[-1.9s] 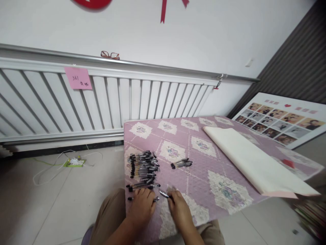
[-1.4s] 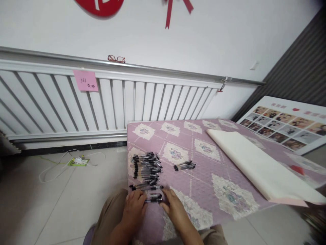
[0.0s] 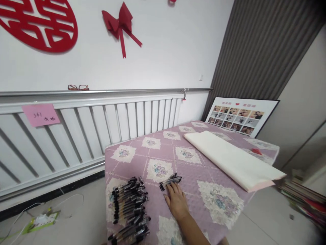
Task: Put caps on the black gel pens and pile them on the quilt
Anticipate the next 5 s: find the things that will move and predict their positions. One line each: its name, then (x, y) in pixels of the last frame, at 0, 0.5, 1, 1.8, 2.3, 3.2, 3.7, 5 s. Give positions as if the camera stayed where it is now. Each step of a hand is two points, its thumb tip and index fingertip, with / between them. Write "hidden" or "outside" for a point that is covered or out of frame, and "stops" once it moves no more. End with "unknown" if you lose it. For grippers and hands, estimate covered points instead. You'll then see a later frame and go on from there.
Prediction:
black gel pen: (171, 184) (172, 200) (174, 223) outside outside outside outside outside
right hand: (167, 195)/(166, 185) (167, 202)/(167, 199) (172, 228)/(170, 218) outside/(162, 236) (166, 236)/outside (160, 236)/outside (159, 242)/outside (155, 241)/outside

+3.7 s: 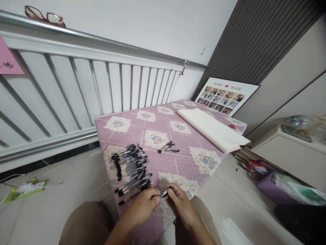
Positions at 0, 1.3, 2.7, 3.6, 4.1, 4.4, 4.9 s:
black gel pen: (159, 197) (158, 198) (158, 197) (157, 198) (166, 206) (162, 196) (153, 200)
black pen cap: hidden hidden hidden hidden hidden (180, 170) (167, 174)
left hand: (158, 198)/(158, 204) (157, 199)/(159, 204) (157, 199)/(158, 204) (156, 200)/(161, 196) (163, 203)/(166, 214) (161, 194)/(165, 199) (154, 203)/(157, 196)
right hand: (168, 188)/(167, 193) (164, 188)/(165, 198) (160, 189)/(162, 196) (161, 179)/(160, 176) (189, 167)/(179, 169) (182, 155)/(178, 157) (165, 169)/(162, 168)

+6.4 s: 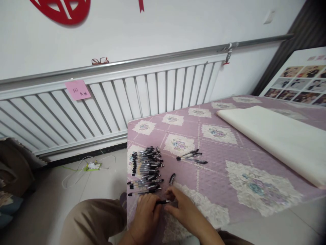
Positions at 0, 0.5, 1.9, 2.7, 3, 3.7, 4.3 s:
black pen cap: (172, 179) (172, 179) (172, 179) (173, 180) (172, 182) (168, 192) (160, 195)
left hand: (159, 205)/(162, 202) (159, 205)/(162, 204) (159, 204)/(161, 204) (155, 206)/(159, 202) (153, 205)/(158, 201) (151, 205)/(156, 202) (149, 207)/(152, 201)
right hand: (168, 206)/(166, 197) (170, 205)/(167, 199) (175, 201)/(173, 200) (181, 185)/(173, 177) (176, 184)/(170, 180) (172, 194)/(169, 190) (168, 198)/(160, 191)

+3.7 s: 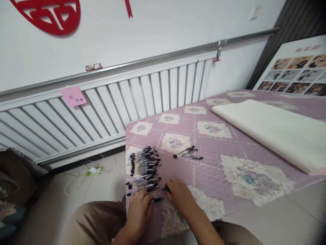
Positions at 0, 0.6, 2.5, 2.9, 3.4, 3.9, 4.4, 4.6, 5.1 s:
black pen cap: (165, 189) (157, 192) hidden hidden hidden hidden hidden hidden hidden
black gel pen: (192, 157) (192, 157) (186, 166) (178, 192) (169, 194) (163, 198) (161, 198) (161, 200) (162, 202)
black pen cap: hidden hidden hidden hidden hidden (172, 194) (185, 183) (185, 183) (185, 178)
right hand: (169, 190)/(166, 188) (165, 195)/(157, 189) (194, 171)/(192, 170) (184, 196)/(181, 194) (182, 186)/(179, 182) (180, 182)/(180, 186) (181, 184)/(180, 185) (183, 183)/(182, 182) (175, 192)/(179, 200)

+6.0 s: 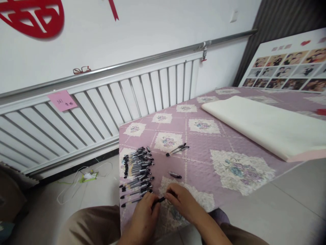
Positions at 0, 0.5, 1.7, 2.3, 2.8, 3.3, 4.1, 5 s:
black gel pen: (155, 202) (155, 201) (152, 202) (146, 207) (144, 204) (143, 204) (143, 198) hidden
black pen cap: (176, 176) (176, 176) (176, 176) (176, 176) (174, 176) (167, 185) (160, 181) (154, 178)
left hand: (157, 202)/(161, 203) (157, 201)/(161, 203) (159, 201)/(163, 196) (155, 202)/(158, 205) (154, 201)/(157, 203) (152, 201)/(155, 202) (138, 201)/(139, 183) (138, 193)/(138, 174)
right hand: (165, 195)/(167, 197) (166, 198)/(165, 194) (165, 200)/(160, 199) (168, 191)/(164, 190) (176, 179)/(173, 175) (170, 192)/(165, 182) (161, 189)/(157, 177) (157, 184)/(152, 180)

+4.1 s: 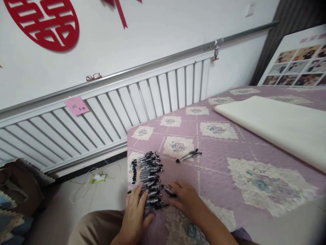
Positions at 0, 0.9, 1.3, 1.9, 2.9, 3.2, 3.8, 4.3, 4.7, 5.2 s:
black pen cap: (170, 191) (163, 186) (163, 181) (165, 178) stops
black gel pen: (189, 157) (189, 157) (189, 157) (189, 157) (189, 157) (189, 157) (190, 158) (192, 170) (191, 180) (189, 179)
black gel pen: (187, 155) (187, 155) (187, 155) (187, 155) (187, 155) (187, 155) (188, 155) (191, 167) (189, 175) (190, 172)
pile of black gel pens: (148, 180) (147, 176) (147, 172) (147, 170) (147, 169) (147, 169) (149, 171) (150, 171) (151, 173) (151, 173)
left hand: (146, 211)/(148, 191) (146, 202)/(146, 181) (146, 194)/(146, 176) (147, 192)/(146, 176) (146, 191)/(146, 177) (146, 191)/(146, 176) (146, 191)/(146, 178) (147, 189)/(146, 177) (146, 189)/(147, 178) (179, 208)/(181, 189)
right hand: (172, 200)/(166, 186) (166, 194)/(161, 188) (165, 185)/(160, 180) (167, 184)/(161, 176) (167, 182)/(163, 177) (166, 179)/(164, 176) (180, 166)/(178, 157) (186, 181)/(180, 177) (202, 175)/(196, 168) (203, 176)/(195, 170)

